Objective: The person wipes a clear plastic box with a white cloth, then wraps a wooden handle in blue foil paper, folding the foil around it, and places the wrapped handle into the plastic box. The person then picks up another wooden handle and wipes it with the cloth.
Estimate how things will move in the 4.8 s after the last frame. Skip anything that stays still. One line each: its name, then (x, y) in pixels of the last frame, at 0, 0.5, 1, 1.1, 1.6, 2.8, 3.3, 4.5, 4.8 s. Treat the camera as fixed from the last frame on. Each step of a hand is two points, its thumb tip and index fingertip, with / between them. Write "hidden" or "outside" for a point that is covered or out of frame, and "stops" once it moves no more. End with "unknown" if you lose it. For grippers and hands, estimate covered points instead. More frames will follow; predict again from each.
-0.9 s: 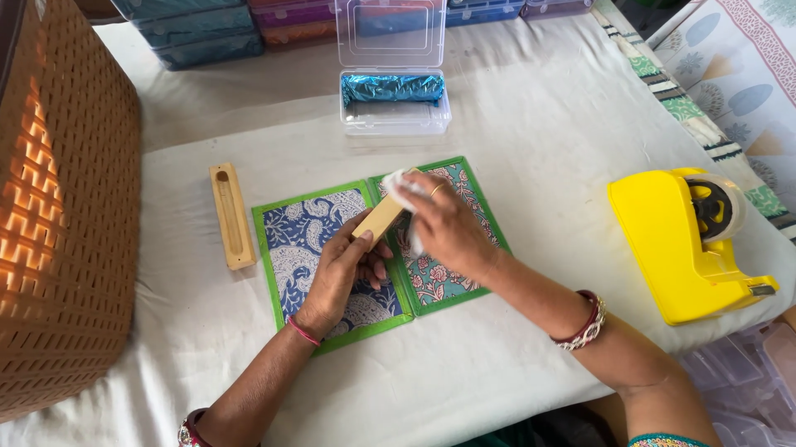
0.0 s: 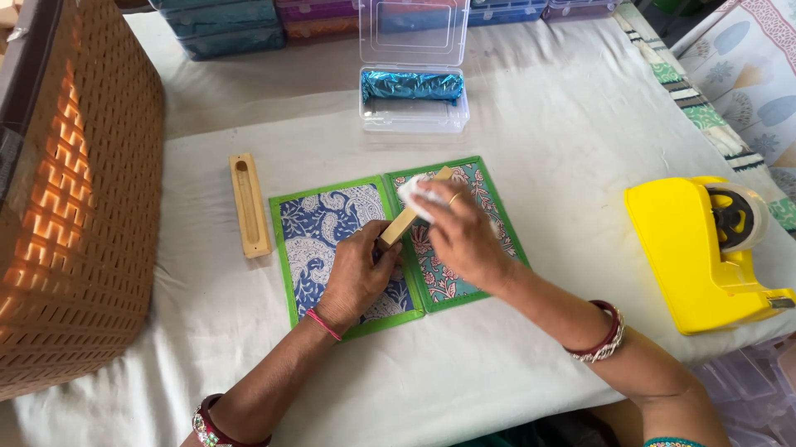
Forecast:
grooved wooden handle: (415, 206) (422, 208) (419, 208) (420, 208) (426, 205) (423, 203) (411, 211) (395, 215) (390, 207)
white cloth: (418, 196) (451, 181) (458, 184) (451, 192) (426, 244) (390, 219) (460, 198) (422, 183) (375, 238)
left hand: (397, 246)/(394, 232) (393, 248)/(397, 227) (401, 243)/(382, 207) (401, 243)/(386, 211) (403, 248)/(395, 213) (380, 240)/(361, 186) (391, 240)/(380, 211) (368, 211)/(387, 240) (344, 205)/(382, 236)
right hand: (435, 221)/(414, 196) (457, 194)/(444, 169) (470, 190)/(456, 179) (470, 192)/(457, 192) (437, 237)/(417, 236) (414, 247)/(380, 217) (459, 195)/(446, 165) (428, 205)/(414, 176) (397, 264)/(370, 245)

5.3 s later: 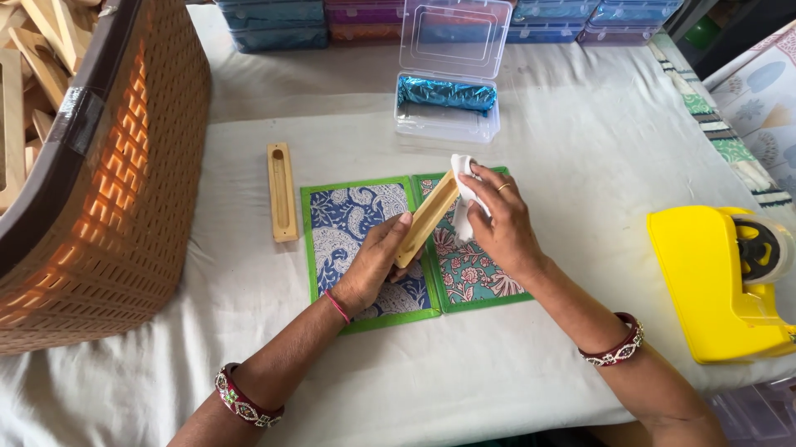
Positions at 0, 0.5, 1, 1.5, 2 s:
grooved wooden handle: (427, 220) (434, 219) (417, 228) (404, 210) (388, 212)
white cloth: (465, 194) (475, 207) (449, 207) (407, 242) (393, 278)
left hand: (406, 214)/(419, 243) (413, 221)/(421, 229) (411, 225)/(422, 218) (396, 219)/(413, 218) (384, 216)/(396, 222)
right hand: (473, 204)/(462, 176) (465, 199)/(473, 168) (446, 218)/(444, 184) (427, 269)/(406, 253) (410, 305)/(395, 307)

